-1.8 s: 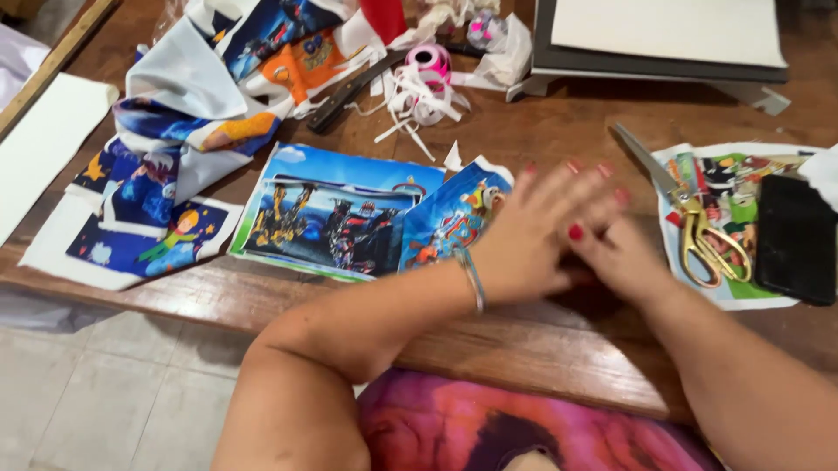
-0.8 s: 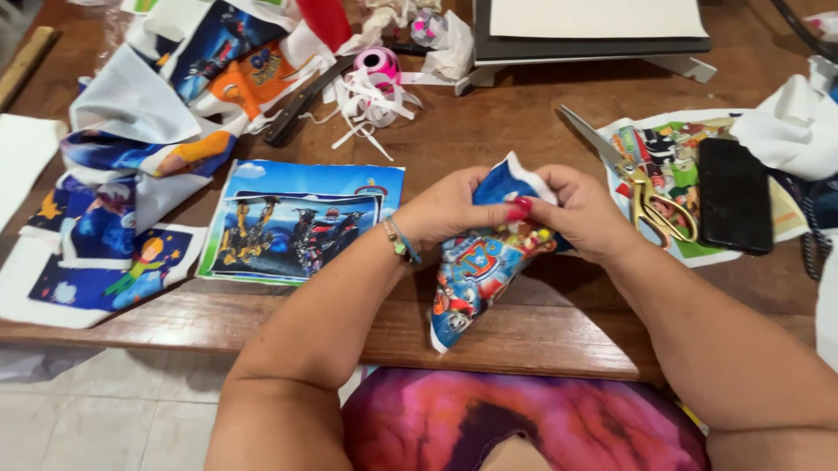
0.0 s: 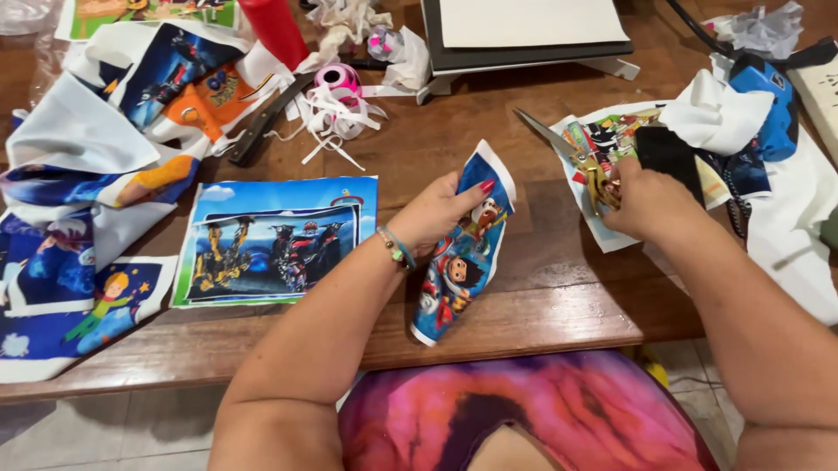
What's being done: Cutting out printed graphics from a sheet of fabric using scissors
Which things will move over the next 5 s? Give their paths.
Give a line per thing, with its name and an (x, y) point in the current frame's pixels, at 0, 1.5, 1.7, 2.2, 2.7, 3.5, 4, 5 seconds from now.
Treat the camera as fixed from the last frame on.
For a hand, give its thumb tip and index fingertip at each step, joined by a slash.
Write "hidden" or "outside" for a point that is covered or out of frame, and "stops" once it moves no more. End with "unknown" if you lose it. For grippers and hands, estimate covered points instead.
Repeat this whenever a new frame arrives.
blue Paw Patrol printed fabric: (466, 246) (398, 189) (419, 191) (443, 203) (440, 205) (429, 202) (432, 217) (441, 217)
gold-handled scissors: (585, 170) (523, 203) (524, 200) (516, 199) stops
left hand: (488, 188)/(490, 194) (420, 146)/(415, 143) (446, 152)/(434, 149) (477, 175)/(463, 151) (473, 171)/(462, 151) (460, 150)/(454, 145) (465, 165)/(463, 156) (477, 163)/(475, 157)
right hand: (609, 221)/(619, 181) (552, 243)/(521, 216) (546, 245)/(531, 202) (538, 248)/(518, 206) stops

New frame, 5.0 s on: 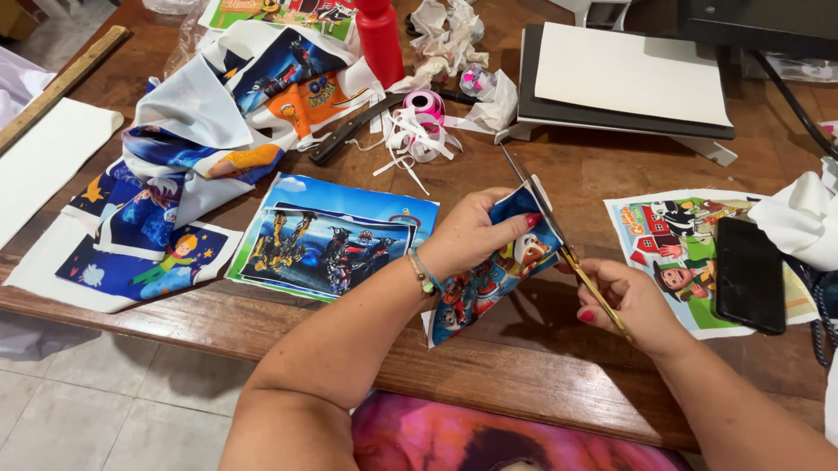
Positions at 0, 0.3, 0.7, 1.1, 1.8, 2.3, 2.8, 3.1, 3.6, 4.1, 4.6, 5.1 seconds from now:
blue Paw Patrol printed fabric: (498, 268) (498, 266) (500, 264) (499, 268) (502, 270) (501, 271) (502, 278) (501, 277) (504, 281) (505, 280) (515, 299) (522, 318)
gold-handled scissors: (570, 256) (570, 256) (571, 254) (571, 255) (572, 256) (572, 255) (572, 255) (572, 253) (573, 253) (574, 251) (603, 241) (608, 247)
left hand: (540, 217)/(540, 210) (541, 216)/(539, 210) (531, 202)/(532, 202) (528, 200)/(532, 210) (528, 200)/(526, 217) (525, 200)/(522, 220) (531, 204)/(529, 224) (529, 200)/(530, 221) (537, 214)/(532, 229) (535, 209)/(535, 225) (552, 242)/(562, 245) (519, 256)/(518, 227)
right hand: (575, 317)/(571, 268) (576, 313)/(573, 269) (575, 312)/(574, 269) (576, 317)/(573, 268) (575, 310)/(575, 266) (576, 312)/(576, 268) (573, 309)/(575, 268) (574, 309)/(576, 267) (577, 308)/(576, 265) (576, 306)/(579, 265) (582, 302)/(593, 242) (601, 307)/(593, 265)

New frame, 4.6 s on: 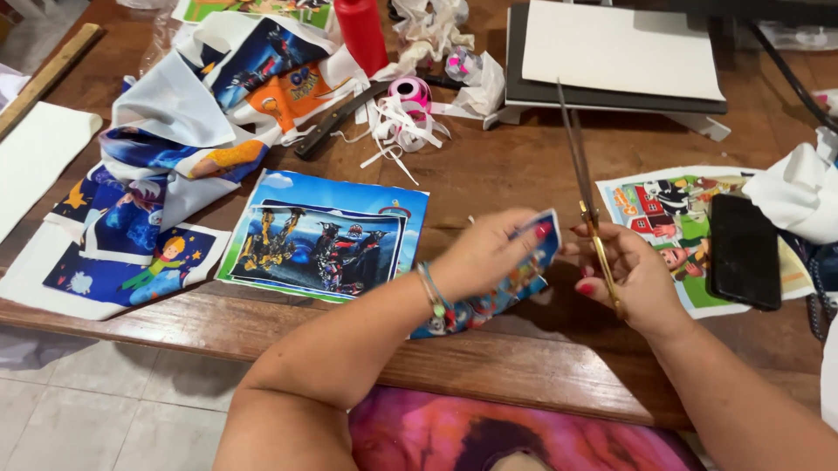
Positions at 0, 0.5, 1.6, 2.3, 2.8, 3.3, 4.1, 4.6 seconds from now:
blue Paw Patrol printed fabric: (504, 288) (514, 306) (563, 305) (558, 256) (596, 315) (576, 326) (538, 292) (526, 302)
gold-handled scissors: (592, 225) (597, 230) (684, 191) (643, 200) (647, 227) (604, 215) (616, 214) (575, 225)
thin white fabric strip: hidden (518, 236) (372, 157) stops
left hand: (539, 229)/(549, 232) (510, 243)/(508, 214) (560, 295)/(560, 286) (486, 226)/(502, 220) (614, 270)/(658, 264) (639, 284)/(633, 260) (571, 252)/(552, 245) (573, 286)/(568, 260)
right hand: (572, 288)/(583, 226) (592, 291)/(583, 250) (652, 272)/(641, 224) (622, 259)/(627, 220) (641, 292)/(613, 247) (596, 307)/(578, 254) (578, 277)/(595, 236) (559, 289)/(573, 248)

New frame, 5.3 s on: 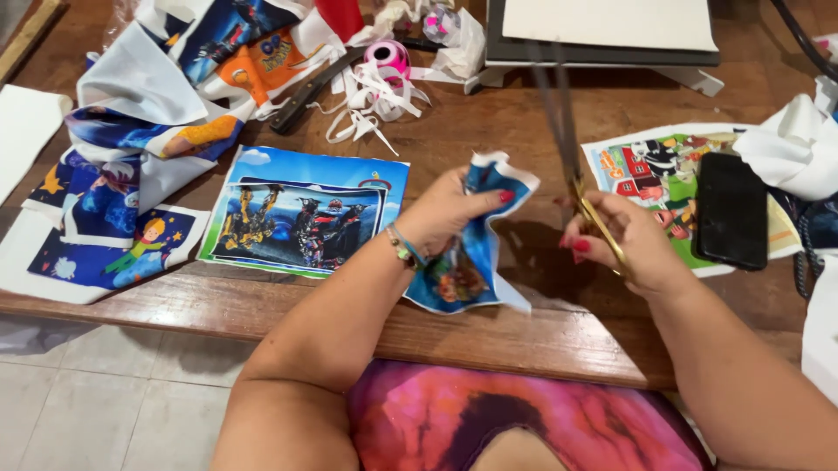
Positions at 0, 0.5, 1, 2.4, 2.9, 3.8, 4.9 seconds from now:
blue Paw Patrol printed fabric: (471, 246) (448, 231) (445, 235) (443, 233) (439, 214) (444, 218) (452, 222)
gold-handled scissors: (579, 196) (550, 217) (553, 222) (549, 219) stops
left hand: (514, 199)/(511, 179) (489, 179)/(494, 165) (495, 187)/(493, 183) (495, 187)/(489, 188) (462, 160)/(459, 163) (473, 169)/(458, 178) (486, 179)/(478, 184)
right hand: (571, 245)/(574, 203) (563, 273)/(559, 229) (568, 275)/(563, 232) (562, 279)/(557, 236) (564, 277)/(554, 233) (555, 275)/(553, 233) (552, 275)/(547, 235)

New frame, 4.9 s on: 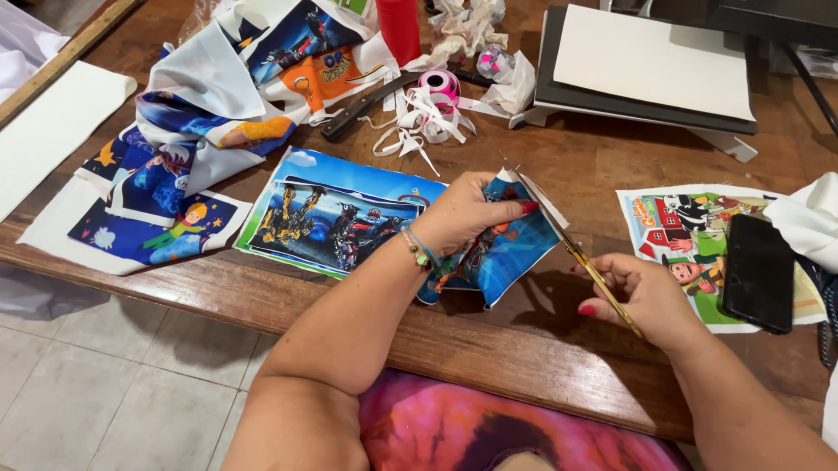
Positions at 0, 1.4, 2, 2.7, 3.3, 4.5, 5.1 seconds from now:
blue Paw Patrol printed fabric: (495, 243) (482, 239) (458, 243) stops
left hand: (534, 207)/(525, 211) (501, 195)/(494, 179) (491, 209)/(495, 202) (501, 212)/(506, 205) (500, 213)/(509, 204) (510, 215)/(502, 215) (517, 211)/(519, 209)

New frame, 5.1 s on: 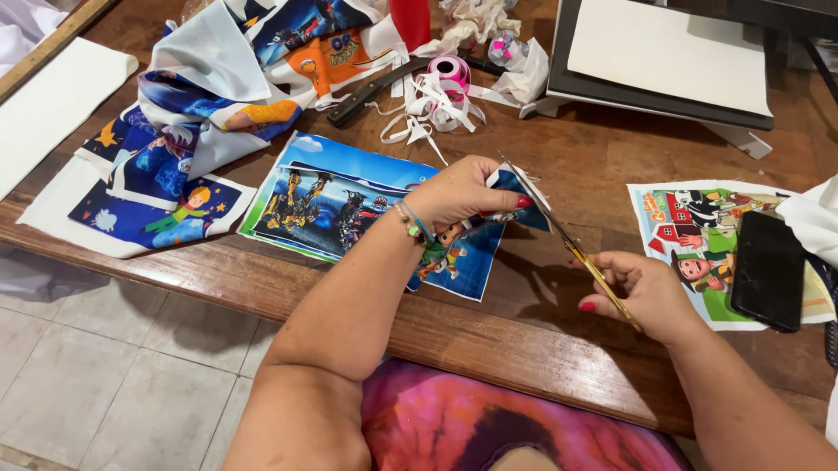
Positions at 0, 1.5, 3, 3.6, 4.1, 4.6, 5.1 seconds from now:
blue Paw Patrol printed fabric: (471, 238) (477, 229) (478, 237) (486, 243) (486, 248) (486, 248) (490, 254)
left hand: (528, 203)/(530, 200) (522, 194)/(516, 190) (520, 197)/(524, 205) (525, 197)/(533, 207) (530, 203)/(532, 203) (534, 201)/(534, 208) (534, 206)/(539, 212)

